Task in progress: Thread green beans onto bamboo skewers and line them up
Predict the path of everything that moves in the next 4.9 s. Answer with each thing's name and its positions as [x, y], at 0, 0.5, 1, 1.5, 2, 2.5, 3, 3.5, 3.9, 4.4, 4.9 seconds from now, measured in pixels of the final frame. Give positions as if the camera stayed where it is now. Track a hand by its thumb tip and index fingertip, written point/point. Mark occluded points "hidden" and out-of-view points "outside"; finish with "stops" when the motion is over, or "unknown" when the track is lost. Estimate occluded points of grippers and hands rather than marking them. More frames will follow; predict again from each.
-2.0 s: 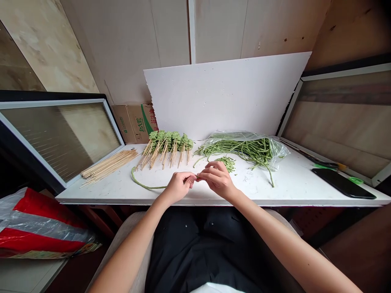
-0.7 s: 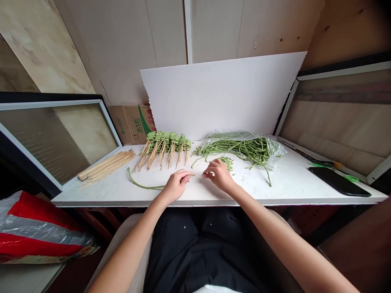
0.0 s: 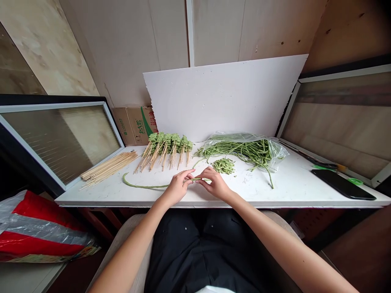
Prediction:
left hand: [191, 180]/[195, 170] [194, 182]/[195, 182] [195, 180]/[197, 185] [193, 175]/[194, 178] [191, 175]/[194, 173] [195, 181]/[196, 174] [193, 179]/[193, 177] [193, 181]/[194, 179] [191, 182]/[194, 178] [195, 182]/[195, 182] [196, 181]/[196, 185]
right hand: [197, 182]/[195, 179] [196, 181]/[192, 179] [199, 177]/[196, 181] [204, 170]/[202, 172] [203, 183]/[205, 180] [202, 171]/[200, 174] [211, 187]/[210, 186] [209, 179]/[209, 180] [203, 181]/[203, 177] [197, 181]/[194, 179] [199, 180]/[191, 180]

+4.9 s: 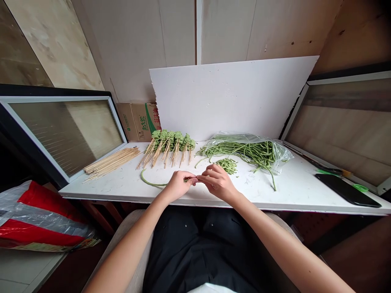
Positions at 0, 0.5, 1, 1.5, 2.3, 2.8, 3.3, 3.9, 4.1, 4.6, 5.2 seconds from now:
left hand: [198, 179]/[199, 184] [202, 180]/[200, 187] [200, 179]/[196, 188] [201, 179]/[198, 187] [195, 177]/[199, 175] [198, 181]/[197, 172] [200, 181]/[199, 181] [200, 177]/[198, 185] [197, 177]/[198, 185] [202, 179]/[199, 189] [191, 170]/[194, 171]
right hand: [201, 179]/[194, 179] [199, 179]/[199, 180] [203, 178]/[196, 180] [204, 172]/[204, 176] [213, 171]/[207, 172] [200, 178]/[198, 176] [200, 179]/[196, 178] [200, 177]/[200, 178] [201, 178]/[198, 178] [202, 176]/[200, 180] [212, 168]/[212, 168]

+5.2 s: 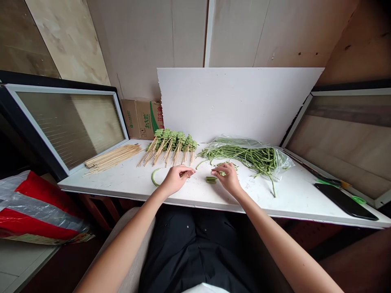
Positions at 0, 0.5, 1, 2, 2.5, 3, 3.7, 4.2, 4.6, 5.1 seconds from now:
long green bean: [159, 186] [162, 184] [165, 185] [170, 183] [165, 186] [166, 187] [188, 179] [190, 180] [185, 181] [186, 176]
left hand: [194, 171]/[195, 172] [194, 175]/[200, 171] [198, 178]/[199, 178] [205, 179]/[202, 187] [197, 176]/[202, 175] [199, 180]/[200, 172] [198, 180]/[200, 180] [200, 178]/[202, 180] [201, 179]/[201, 186] [197, 174]/[199, 176]
right hand: [213, 170]/[213, 170] [210, 171]/[208, 171] [205, 175]/[203, 173] [209, 174]/[208, 177] [211, 173]/[211, 173] [205, 176]/[202, 173] [201, 181]/[199, 180] [205, 176]/[201, 178] [204, 176]/[203, 181] [213, 172]/[211, 174]

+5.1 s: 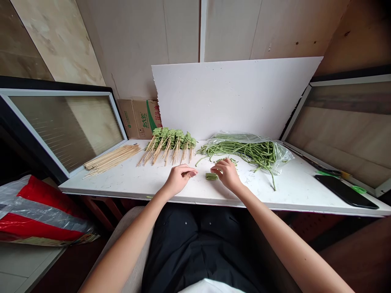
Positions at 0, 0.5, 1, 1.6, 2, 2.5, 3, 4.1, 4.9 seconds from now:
left hand: [196, 171]/[198, 173] [197, 175]/[201, 175] [194, 175]/[200, 174] [200, 179]/[200, 170] [199, 173]/[197, 173] [203, 175]/[203, 175] [204, 175]/[202, 184] [195, 174]/[200, 171] [197, 177]/[201, 173]
right hand: [212, 169]/[210, 171] [214, 172]/[207, 174] [211, 182]/[206, 170] [199, 177]/[198, 177] [207, 168]/[204, 167] [204, 172]/[202, 172] [204, 172]/[203, 177] [216, 161]/[214, 165] [215, 172]/[214, 173]

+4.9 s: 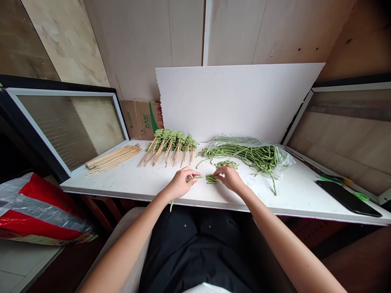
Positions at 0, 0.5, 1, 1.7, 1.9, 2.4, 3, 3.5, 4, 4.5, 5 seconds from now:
long green bean: [186, 180] [185, 178] [189, 175] [187, 179] [186, 176] [188, 174] [193, 176] [195, 171] [195, 174] [192, 178] [189, 175]
left hand: [198, 179]/[201, 175] [200, 181]/[200, 174] [200, 177]/[199, 175] [198, 180]/[201, 185] [199, 175]/[201, 178] [195, 172]/[200, 170] [201, 180]/[201, 168] [199, 173]/[199, 169] [201, 176]/[202, 174] [201, 177]/[202, 180] [199, 177]/[198, 169]
right hand: [216, 175]/[214, 175] [209, 171]/[207, 169] [205, 175]/[202, 172] [206, 175]/[205, 179] [208, 172]/[208, 172] [211, 172]/[212, 175] [205, 172]/[204, 171] [209, 167]/[208, 167] [204, 173]/[201, 174] [204, 174]/[204, 178] [210, 171]/[213, 173]

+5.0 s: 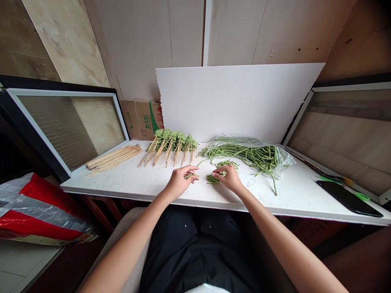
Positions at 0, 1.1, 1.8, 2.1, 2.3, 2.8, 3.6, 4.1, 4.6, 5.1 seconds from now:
long green bean: [189, 175] [196, 173] [192, 177] [187, 170] [189, 170] [198, 170] [203, 180] [197, 181] [195, 177] [198, 174]
left hand: [199, 177]/[199, 170] [199, 174]/[202, 171] [199, 174]/[202, 177] [193, 164]/[190, 168] [192, 165]/[189, 168] [197, 166]/[194, 167] [208, 180]/[204, 187] [206, 178]/[203, 186] [204, 178]/[204, 176] [203, 176]/[200, 175]
right hand: [210, 171]/[213, 173] [202, 175]/[200, 173] [207, 171]/[207, 175] [210, 171]/[211, 173] [210, 173]/[211, 174] [203, 175]/[202, 169] [208, 175]/[203, 181] [212, 167]/[212, 172] [230, 164]/[227, 162] [201, 179]/[200, 181]

